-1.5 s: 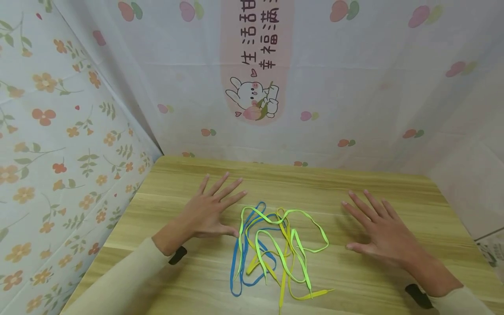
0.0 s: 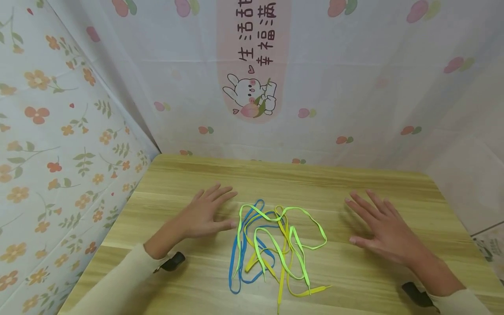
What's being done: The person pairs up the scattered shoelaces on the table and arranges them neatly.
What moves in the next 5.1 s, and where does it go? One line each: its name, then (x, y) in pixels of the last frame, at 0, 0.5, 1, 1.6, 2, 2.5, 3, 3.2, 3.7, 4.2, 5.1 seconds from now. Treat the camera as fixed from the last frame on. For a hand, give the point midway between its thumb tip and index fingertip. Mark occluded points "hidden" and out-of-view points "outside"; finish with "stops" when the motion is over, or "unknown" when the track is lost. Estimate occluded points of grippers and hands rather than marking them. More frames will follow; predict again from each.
left hand: (238, 209) (247, 232) (259, 253) (266, 267) (268, 273) (268, 273) (267, 275) (267, 271) (260, 254) (253, 241) (238, 215)
right hand: (351, 221) (332, 242) (316, 252) (312, 277) (310, 281) (310, 281) (312, 286) (312, 285) (318, 268) (326, 253) (353, 229)

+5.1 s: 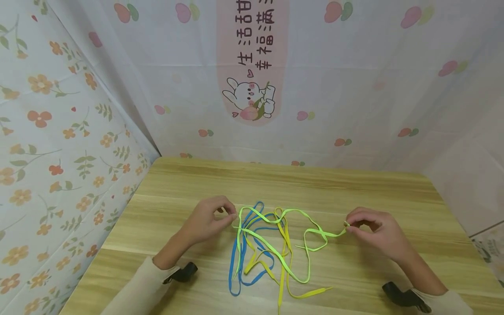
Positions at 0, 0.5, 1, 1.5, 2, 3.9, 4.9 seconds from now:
neon green shoelace: (300, 281) (297, 276) (294, 265) (295, 249) (297, 207) (295, 179) (296, 172)
left hand: (237, 217) (224, 207) (215, 201) (205, 193) (194, 186) (194, 167) (205, 160)
right hand: (351, 230) (371, 220) (388, 214) (402, 207) (412, 204) (411, 186) (399, 176)

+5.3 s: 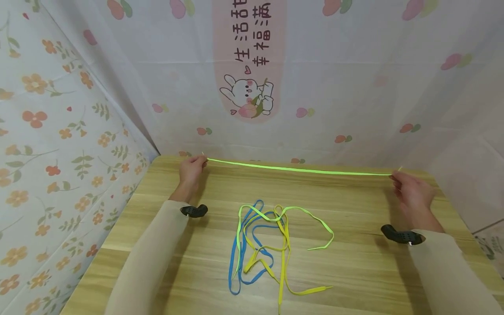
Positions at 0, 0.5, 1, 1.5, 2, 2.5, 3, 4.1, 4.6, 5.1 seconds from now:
left hand: (207, 156) (209, 157) (210, 157) (210, 159) (210, 163) (209, 168) (207, 169) (203, 173) (205, 180) (219, 201)
right hand: (397, 171) (393, 170) (389, 167) (383, 171) (379, 173) (377, 177) (378, 180) (389, 185) (389, 188) (371, 206)

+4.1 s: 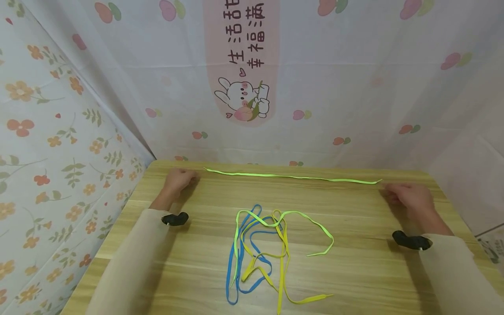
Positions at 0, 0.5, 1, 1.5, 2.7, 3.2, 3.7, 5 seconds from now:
left hand: (199, 177) (201, 185) (215, 207) (233, 256) (235, 282) (235, 281) (234, 281) (221, 243)
right hand: (389, 187) (390, 191) (371, 210) (342, 233) (314, 260) (315, 259) (319, 259) (333, 239)

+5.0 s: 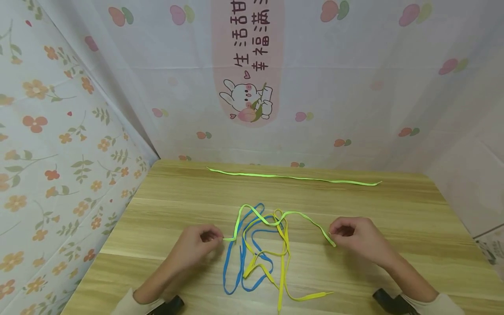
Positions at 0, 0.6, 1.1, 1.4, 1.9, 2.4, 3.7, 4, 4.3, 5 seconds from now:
neon green shoelace: (273, 224) (276, 223) (278, 222) (281, 221) (286, 224) (291, 224) (295, 196) (296, 192) (297, 187) (296, 182)
left hand: (224, 241) (216, 226) (210, 216) (207, 211) (201, 200) (196, 193) (185, 187) (188, 183) (191, 178) (201, 173)
right hand: (333, 238) (347, 230) (359, 223) (367, 217) (384, 207) (396, 201) (422, 202) (422, 200) (416, 193) (404, 185)

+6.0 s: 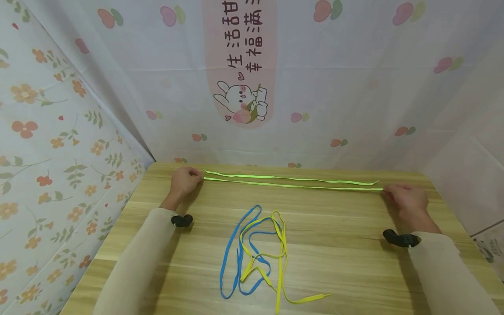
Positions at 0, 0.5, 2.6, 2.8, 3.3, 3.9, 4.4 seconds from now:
left hand: (202, 177) (203, 176) (196, 175) (195, 175) (205, 188) (244, 237) (264, 266)
right hand: (389, 188) (385, 185) (386, 195) (385, 196) (385, 205) (347, 232) (313, 257)

